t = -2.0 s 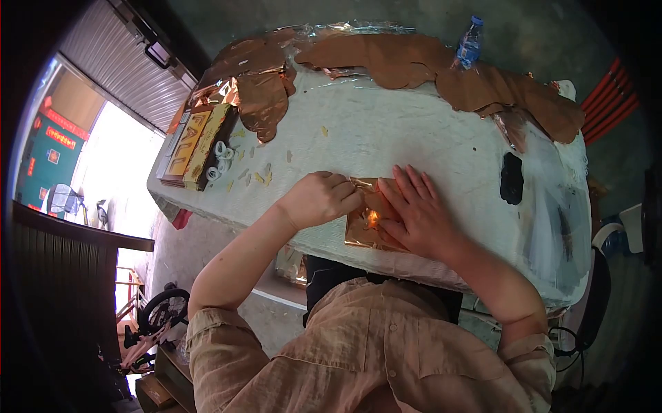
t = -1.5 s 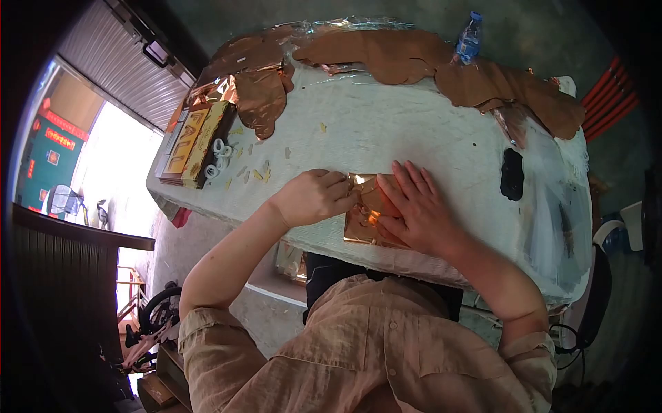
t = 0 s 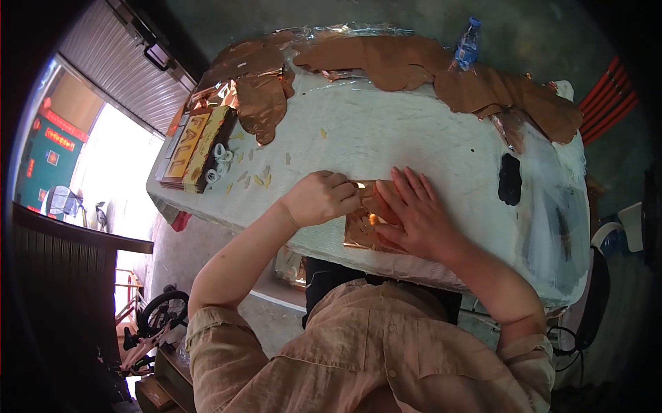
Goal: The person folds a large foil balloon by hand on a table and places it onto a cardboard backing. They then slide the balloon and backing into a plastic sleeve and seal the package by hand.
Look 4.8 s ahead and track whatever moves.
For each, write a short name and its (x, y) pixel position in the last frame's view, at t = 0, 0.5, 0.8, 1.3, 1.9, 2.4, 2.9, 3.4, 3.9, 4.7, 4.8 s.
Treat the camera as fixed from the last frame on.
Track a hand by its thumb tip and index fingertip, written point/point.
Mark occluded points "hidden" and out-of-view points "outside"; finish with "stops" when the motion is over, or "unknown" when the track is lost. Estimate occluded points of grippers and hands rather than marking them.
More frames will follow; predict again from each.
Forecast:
folded copper foil balloon: (374, 216) (373, 216) (373, 216) (374, 215) (376, 216) (378, 245) (389, 212) (413, 164) (425, 159) (418, 159) (417, 160)
left hand: (345, 205)/(350, 198) (339, 207)/(356, 198) (343, 213)/(357, 194) (344, 221)/(355, 197) (343, 235)/(363, 203) (347, 266)/(358, 237) (344, 238)/(350, 222) (384, 191)/(390, 193) (303, 165)/(312, 169) (207, 147)/(204, 149) (206, 143)/(203, 145)

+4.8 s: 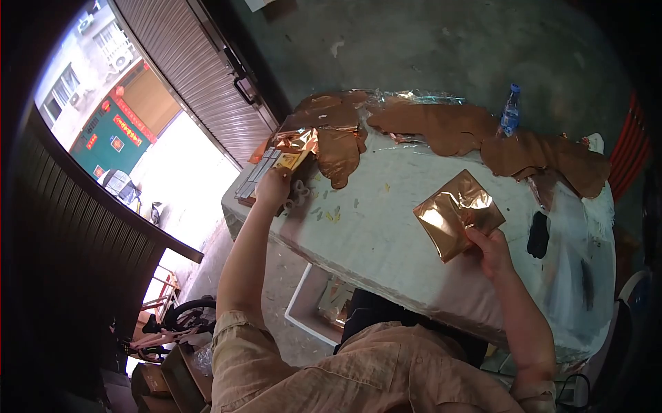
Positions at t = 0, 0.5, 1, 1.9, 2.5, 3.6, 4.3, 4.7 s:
folded copper foil balloon: (458, 214) (477, 201) (486, 198) (477, 205) (427, 245) stops
cardboard backing card: (283, 165) (343, 155) (403, 240) (403, 240) (403, 240) (420, 221) (432, 211) (445, 217)
small white ribbon coil: hidden hidden (300, 187) (408, 238) hidden hidden hidden hidden
left hand: (290, 177)/(286, 177) (303, 145)/(300, 150) (323, 201)/(315, 202) (370, 256)/(373, 239) (379, 268)/(376, 253) (414, 263)/(415, 226) (402, 240)/(406, 214) (418, 269)/(431, 238)
right hand: (470, 229)/(466, 224) (485, 218)/(481, 217) (495, 215)/(492, 214) (489, 218)/(485, 219) (441, 243)/(442, 245) (434, 279)/(440, 217) stops

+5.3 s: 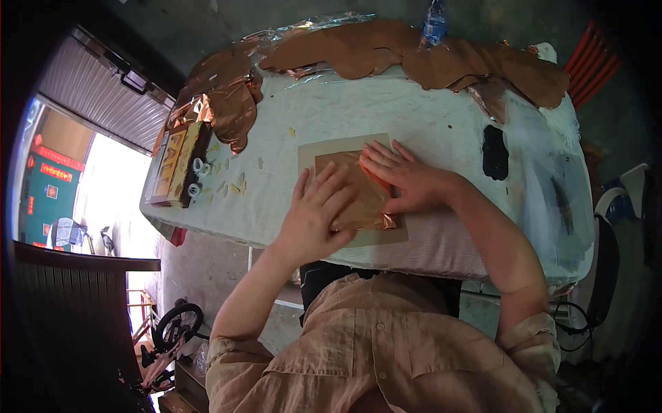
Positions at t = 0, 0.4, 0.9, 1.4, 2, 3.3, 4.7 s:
cardboard backing card: (351, 190) (362, 195) (378, 194) (388, 194) (370, 187) (329, 169) (346, 164)
left hand: (353, 226)/(356, 188) (394, 234)/(388, 219) (382, 235)/(392, 222) (373, 239)/(389, 232) (362, 240)/(372, 227) (345, 194)/(335, 155) (326, 156)/(325, 147)
right hand: (384, 211)/(362, 157) (385, 194)/(362, 156) (389, 197)/(362, 156) (389, 202)/(363, 156) (394, 228)/(363, 158) (364, 217)/(364, 152) unknown

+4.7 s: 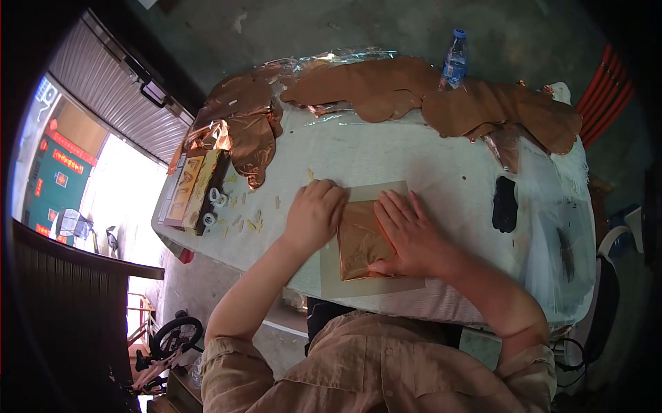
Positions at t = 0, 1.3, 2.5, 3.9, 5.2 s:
folded copper foil balloon: (368, 239) (403, 244) (436, 245) stops
cardboard backing card: (368, 239) (397, 245) (431, 247) stops
left hand: (343, 205)/(343, 195) (368, 285)/(383, 213) (407, 257)/(416, 226) (410, 230)/(414, 196) (392, 206)/(415, 195)

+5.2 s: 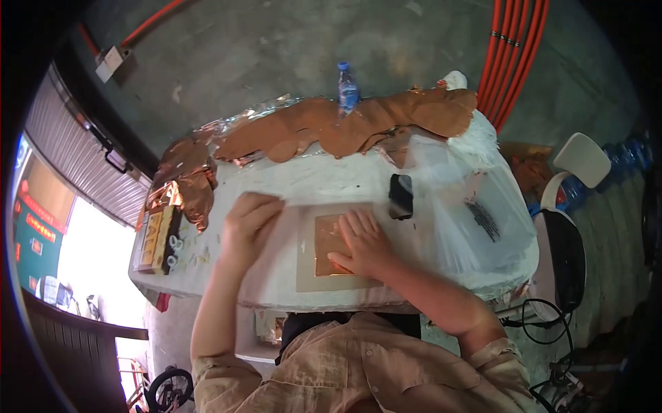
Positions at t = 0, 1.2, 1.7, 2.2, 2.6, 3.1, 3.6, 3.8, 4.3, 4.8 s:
folded copper foil balloon: (338, 245) (337, 245) (337, 245) (325, 252) stops
cardboard backing card: (337, 247) (332, 247) (331, 245) (320, 251) stops
clear plastic sleeve: (316, 235) (247, 243) (248, 242) (247, 243) (244, 244) (247, 246) (250, 249) (254, 251) (263, 249) (260, 248)
left hand: (273, 216)/(281, 204) (283, 252)/(286, 237) (304, 243)/(302, 235) (291, 245)/(284, 237) (279, 247)/(271, 240) (279, 243)/(275, 242) (285, 251)/(280, 254) (289, 252)/(283, 255) (297, 246)/(291, 249) (287, 239)/(285, 243)
right hand: (333, 256)/(344, 217) (336, 254)/(342, 214) (335, 255)/(343, 215) (324, 261)/(331, 220) stops

